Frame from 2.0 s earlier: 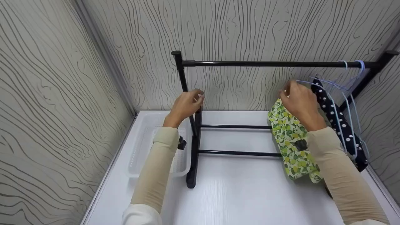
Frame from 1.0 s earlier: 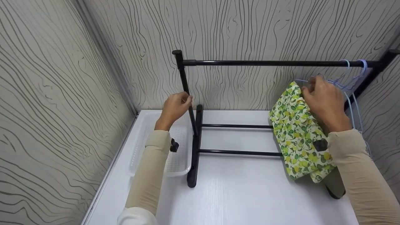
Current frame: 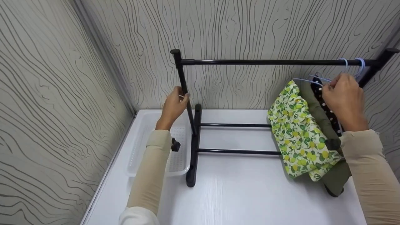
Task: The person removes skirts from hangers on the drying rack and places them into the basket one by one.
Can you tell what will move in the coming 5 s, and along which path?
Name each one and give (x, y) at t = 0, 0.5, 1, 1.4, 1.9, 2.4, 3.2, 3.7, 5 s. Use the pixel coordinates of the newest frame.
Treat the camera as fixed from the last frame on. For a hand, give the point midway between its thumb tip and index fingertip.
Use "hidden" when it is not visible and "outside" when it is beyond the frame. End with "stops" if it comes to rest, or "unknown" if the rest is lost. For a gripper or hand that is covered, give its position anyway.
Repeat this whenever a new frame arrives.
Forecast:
lemon-print skirt: (298, 133) (298, 133) (296, 132) (293, 131) (289, 131) (287, 130) (279, 129) (274, 128) (258, 129)
light blue wire hanger: (319, 84) (336, 110) (329, 108) (325, 108) (318, 108) (315, 107) (305, 106) (301, 106) (287, 108)
left hand: (193, 98) (194, 98) (194, 98) (194, 98) (194, 99) (194, 99) (194, 99) (191, 101) (218, 122)
right hand: (334, 91) (335, 92) (328, 94) (320, 96) (315, 95) (313, 93) (303, 92) (297, 91) (283, 92)

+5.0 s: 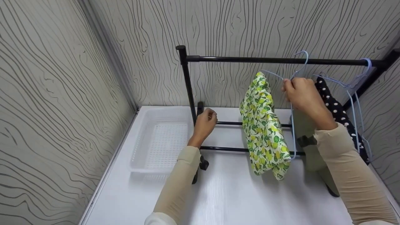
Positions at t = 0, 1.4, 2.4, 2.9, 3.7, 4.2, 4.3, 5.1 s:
lemon-print skirt: (264, 127) (254, 129) (252, 131) (251, 131) (250, 133) (246, 130) (246, 130) (243, 128)
light blue wire hanger: (292, 106) (280, 110) (284, 113) (285, 114) (287, 116) (286, 117) stops
left hand: (221, 119) (237, 134) (235, 133) (231, 131) (233, 131) (222, 120) (221, 120) (211, 114)
right hand: (288, 91) (276, 93) (277, 92) (277, 93) (280, 98) (283, 99) (284, 99) (286, 102)

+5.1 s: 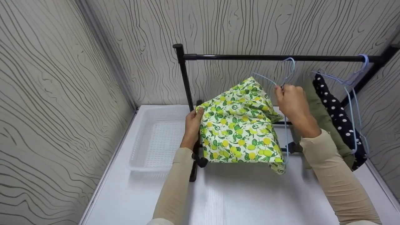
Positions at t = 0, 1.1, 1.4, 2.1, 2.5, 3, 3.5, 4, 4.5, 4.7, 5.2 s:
lemon-print skirt: (241, 125) (241, 125) (241, 125) (241, 125) (239, 123) (236, 124) (203, 129) (204, 122) (192, 121) (188, 121) (180, 121)
light blue wire hanger: (286, 116) (287, 117) (289, 117) (291, 118) (292, 118) (292, 118) (286, 112) (282, 110) (277, 110) (274, 110) (270, 109)
left hand: (208, 112) (209, 111) (209, 110) (207, 106) (202, 104) (199, 102) (198, 98) (191, 95) (175, 93) (169, 93) (153, 94)
right hand: (282, 99) (287, 100) (288, 100) (290, 101) (291, 100) (291, 101) (291, 101) (284, 98) (279, 97) (275, 96) (269, 94)

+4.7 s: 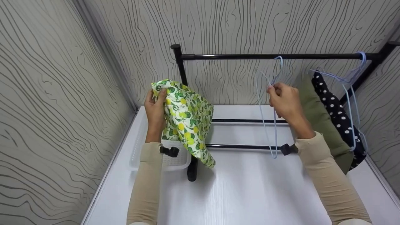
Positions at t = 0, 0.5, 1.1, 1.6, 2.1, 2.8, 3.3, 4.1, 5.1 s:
lemon-print skirt: (186, 119) (178, 119) (170, 120) (151, 118) (150, 122) (164, 128) (168, 131) (173, 136) (174, 136)
light blue wire hanger: (272, 108) (267, 107) (265, 104) (262, 103) (258, 102) (252, 100) (246, 98) (243, 96) (242, 99)
left hand: (167, 92) (151, 92) (139, 93) (130, 91) (138, 96) (154, 108) (162, 113) (172, 126) (178, 136)
right hand: (272, 94) (266, 92) (263, 91) (260, 89) (256, 88) (248, 85) (243, 85) (242, 85) (243, 88)

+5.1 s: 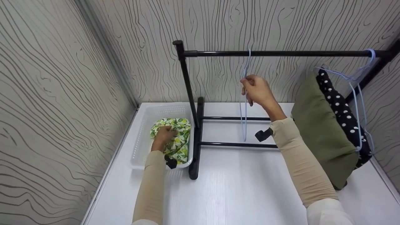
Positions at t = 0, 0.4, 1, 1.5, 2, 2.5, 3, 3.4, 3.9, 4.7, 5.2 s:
light blue wire hanger: (356, 101) (356, 101) (356, 101) (356, 101) (356, 101) (356, 101) (356, 101) (356, 101) (356, 101) (356, 101) (350, 86)
left hand: (179, 134) (177, 135) (177, 129) (181, 122) (182, 113) (188, 103) (192, 96) (194, 94) stops
right hand: (246, 86) (247, 86) (253, 87) (260, 88) (267, 88) (278, 88) (289, 87) (301, 87) (318, 86) (343, 85) (357, 86)

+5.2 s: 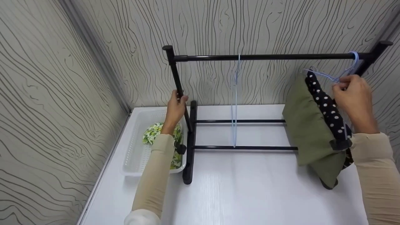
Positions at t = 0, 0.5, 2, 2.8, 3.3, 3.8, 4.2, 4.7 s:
olive green skirt: (311, 132) (303, 130) (291, 134) (285, 131) (282, 128) (280, 128) (277, 130) (274, 130)
light blue wire hanger: (336, 88) (329, 105) (316, 105) (312, 105) (310, 103) (307, 102) (304, 103) (301, 104)
right hand: (343, 87) (336, 89) (314, 88) (311, 87) (308, 85) (304, 83) (300, 84) (297, 85)

